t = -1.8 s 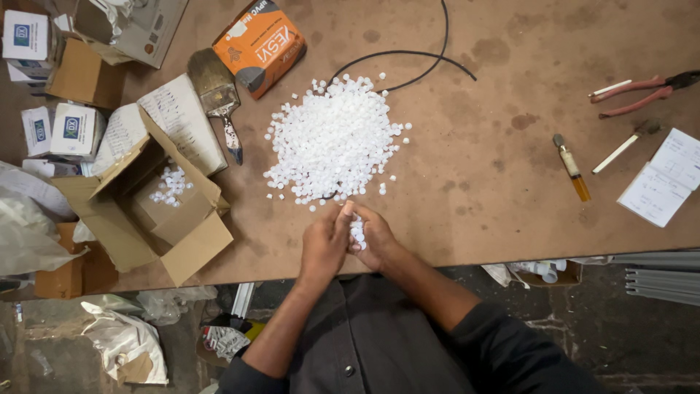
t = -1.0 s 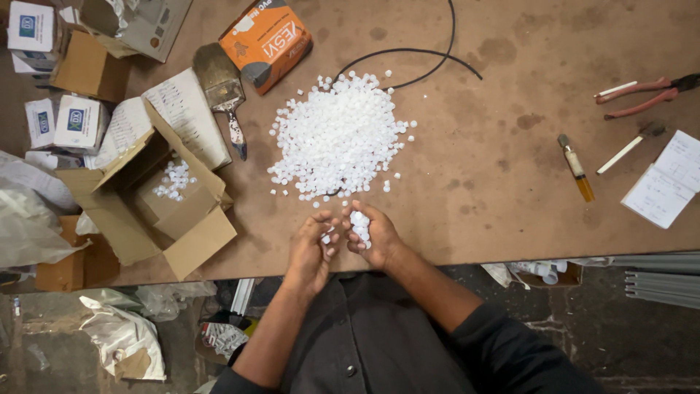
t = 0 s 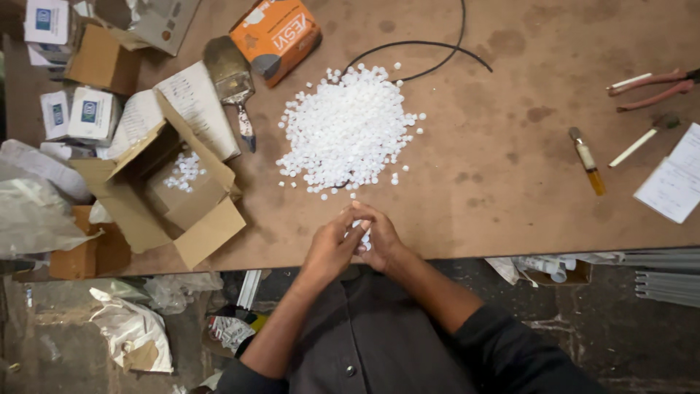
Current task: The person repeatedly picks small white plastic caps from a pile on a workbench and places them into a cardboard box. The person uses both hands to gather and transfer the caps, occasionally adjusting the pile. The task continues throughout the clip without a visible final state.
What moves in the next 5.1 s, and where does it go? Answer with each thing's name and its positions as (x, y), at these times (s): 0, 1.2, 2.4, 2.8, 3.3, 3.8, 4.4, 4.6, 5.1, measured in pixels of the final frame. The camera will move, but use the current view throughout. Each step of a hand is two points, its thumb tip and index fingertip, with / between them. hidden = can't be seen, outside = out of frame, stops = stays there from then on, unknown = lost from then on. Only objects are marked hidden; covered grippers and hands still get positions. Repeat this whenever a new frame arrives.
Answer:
handful of small white plastic caps: (364, 235) (258, 216) hidden hidden hidden hidden hidden hidden hidden
handful of small white plastic caps: hidden hidden hidden hidden hidden (314, 141) (370, 208) (373, 224) (364, 235)
left hand: (363, 226)/(366, 221) (221, 236)/(208, 213) (349, 156)/(331, 120) (353, 130)/(338, 108) (299, 89)/(301, 94) (296, 121)/(309, 121) (372, 185)/(382, 194) (375, 200)/(385, 209) (365, 207)/(374, 217)
right hand: (358, 203)/(350, 219) (251, 187)/(243, 199) (421, 296)/(424, 289) (463, 334)/(469, 327) (475, 268)/(478, 262) (440, 230)/(436, 227) (403, 199)/(388, 201) (391, 200)/(374, 201) (378, 204)/(362, 211)

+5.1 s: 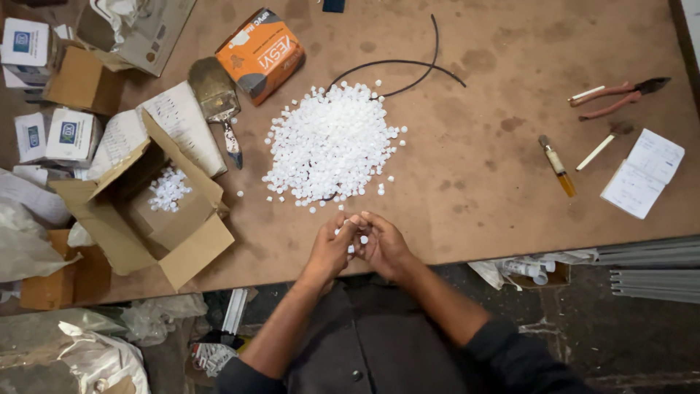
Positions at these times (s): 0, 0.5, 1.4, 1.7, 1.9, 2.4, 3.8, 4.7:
handful of small white plastic caps: (354, 245) (351, 246) (344, 249) (354, 248) (343, 243) (350, 244) (340, 231) (351, 239)
left hand: (355, 216)/(363, 226) (359, 225)/(368, 230) (349, 227)/(359, 231) (358, 227)/(370, 226) (341, 220)/(352, 232) (350, 215)/(357, 234) (327, 203)/(339, 216) (356, 216)/(361, 231)
right hand: (366, 214)/(351, 221) (370, 215)/(356, 220) (361, 220)/(353, 218) (364, 215)/(351, 224) (367, 215)/(353, 221) (359, 216)/(344, 222) (351, 216)/(341, 225) (358, 217)/(347, 223)

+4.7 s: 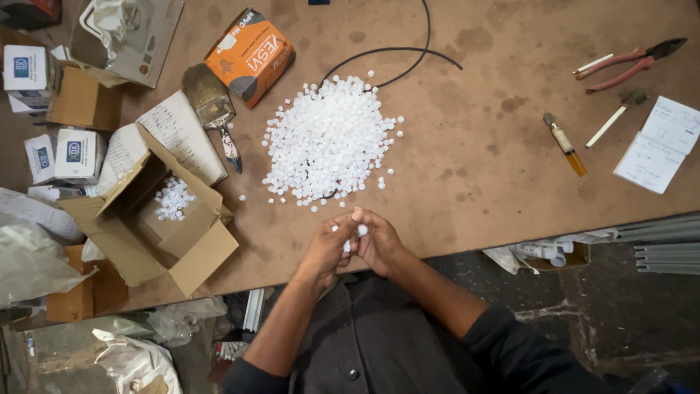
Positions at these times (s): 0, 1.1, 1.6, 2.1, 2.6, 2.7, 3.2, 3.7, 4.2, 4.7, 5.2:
left hand: (356, 213)/(363, 228) (345, 218)/(356, 219) (351, 213)/(359, 223) (362, 217)/(362, 245) (351, 219)/(360, 225) (339, 213)/(352, 226) (348, 219)/(352, 234) (355, 224)/(365, 228) (350, 217)/(355, 238) (349, 228)/(347, 234) (347, 227)/(347, 227)

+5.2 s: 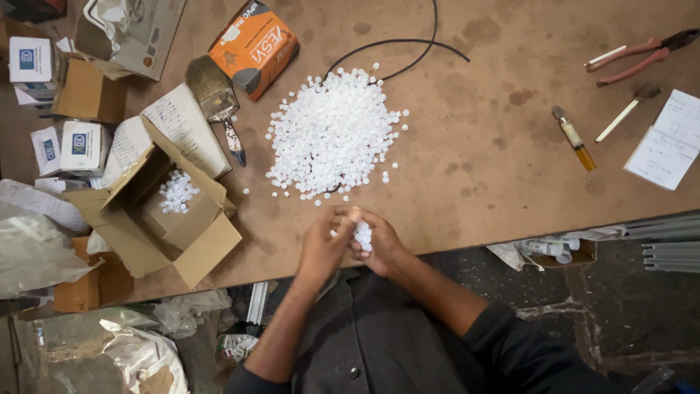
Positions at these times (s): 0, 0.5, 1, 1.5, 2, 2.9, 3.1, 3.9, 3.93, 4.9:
handful of small white plastic caps: (363, 235) (361, 231) (359, 233) (362, 224) (370, 211) (349, 213) (330, 220) (305, 222) (305, 222) (295, 223)
left hand: (350, 221)/(350, 220) (338, 218)/(347, 214) (369, 230)/(356, 215) (368, 237)/(360, 216) (336, 200)/(343, 197) (311, 211)/(319, 198) (312, 206)/(322, 191) (258, 198)/(278, 187) (259, 200)/(278, 186) (285, 236)/(292, 208)
right hand: (358, 211)/(345, 219) (359, 207)/(344, 218) (356, 211)/(350, 228) (364, 225)/(352, 217) (368, 183)/(357, 197) (354, 189)/(344, 196) (343, 196)/(330, 198) (320, 195)/(303, 205) (320, 196)/(304, 206) (323, 204)/(309, 196)

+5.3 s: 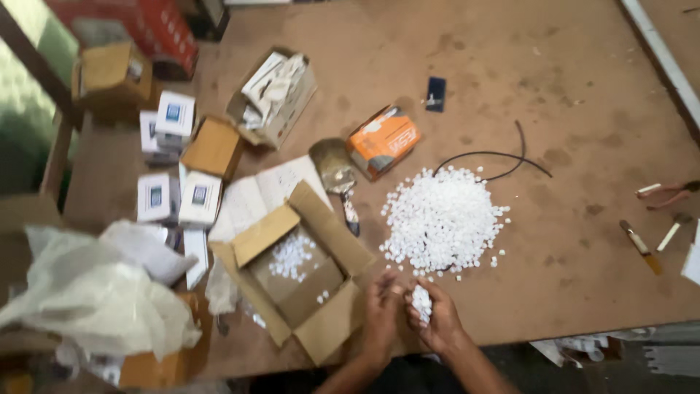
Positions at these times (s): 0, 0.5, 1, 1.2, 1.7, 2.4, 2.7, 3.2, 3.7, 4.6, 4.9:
handful of small white plastic caps: (421, 303) (318, 274) hidden hidden hidden hidden hidden hidden hidden hidden hidden
handful of small white plastic caps: hidden hidden hidden hidden hidden hidden hidden hidden hidden (504, 271) (537, 283)
left hand: (397, 291)/(394, 275) (352, 346)/(359, 340) (358, 321)/(365, 317) (383, 304)/(389, 300) (450, 285)/(442, 278) (486, 220)/(470, 196) (480, 252)/(468, 233) (452, 335)/(445, 321) (438, 319)/(430, 306) (466, 250)/(490, 241) (457, 248)/(476, 241)
right hand: (423, 277)/(412, 286) (312, 251)/(306, 257) (324, 263)/(314, 253) (412, 281)/(400, 274) (499, 343)/(490, 340) (551, 337)/(547, 334) (539, 319)/(534, 310) (438, 228)/(439, 210) (442, 208)/(453, 209) (521, 251)/(506, 254) (533, 256)/(520, 257)

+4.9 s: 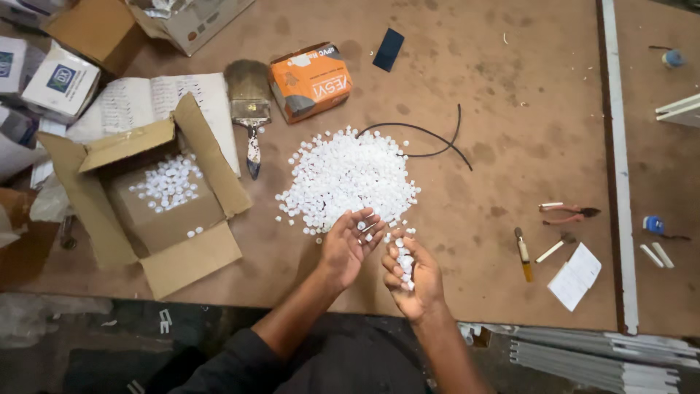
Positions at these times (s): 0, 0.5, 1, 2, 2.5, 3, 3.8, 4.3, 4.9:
handful of small white plastic caps: (405, 264) (368, 267) (354, 267) (322, 237) (354, 280) (318, 246) (337, 265) (324, 251) (322, 247)
left hand: (347, 213)/(369, 212) (342, 229)/(359, 222) (325, 223)/(346, 224) (322, 222)/(340, 227) (317, 220)/(333, 226) (318, 229)/(335, 233) (325, 232)/(340, 239) stops
right hand: (410, 238)/(397, 236) (378, 249)/(365, 245) (359, 242)/(341, 243) (345, 231)/(343, 245) (369, 251)/(356, 253) (323, 252)/(324, 239) (359, 255)/(349, 255) (341, 254)/(338, 248) (322, 246)/(324, 241)

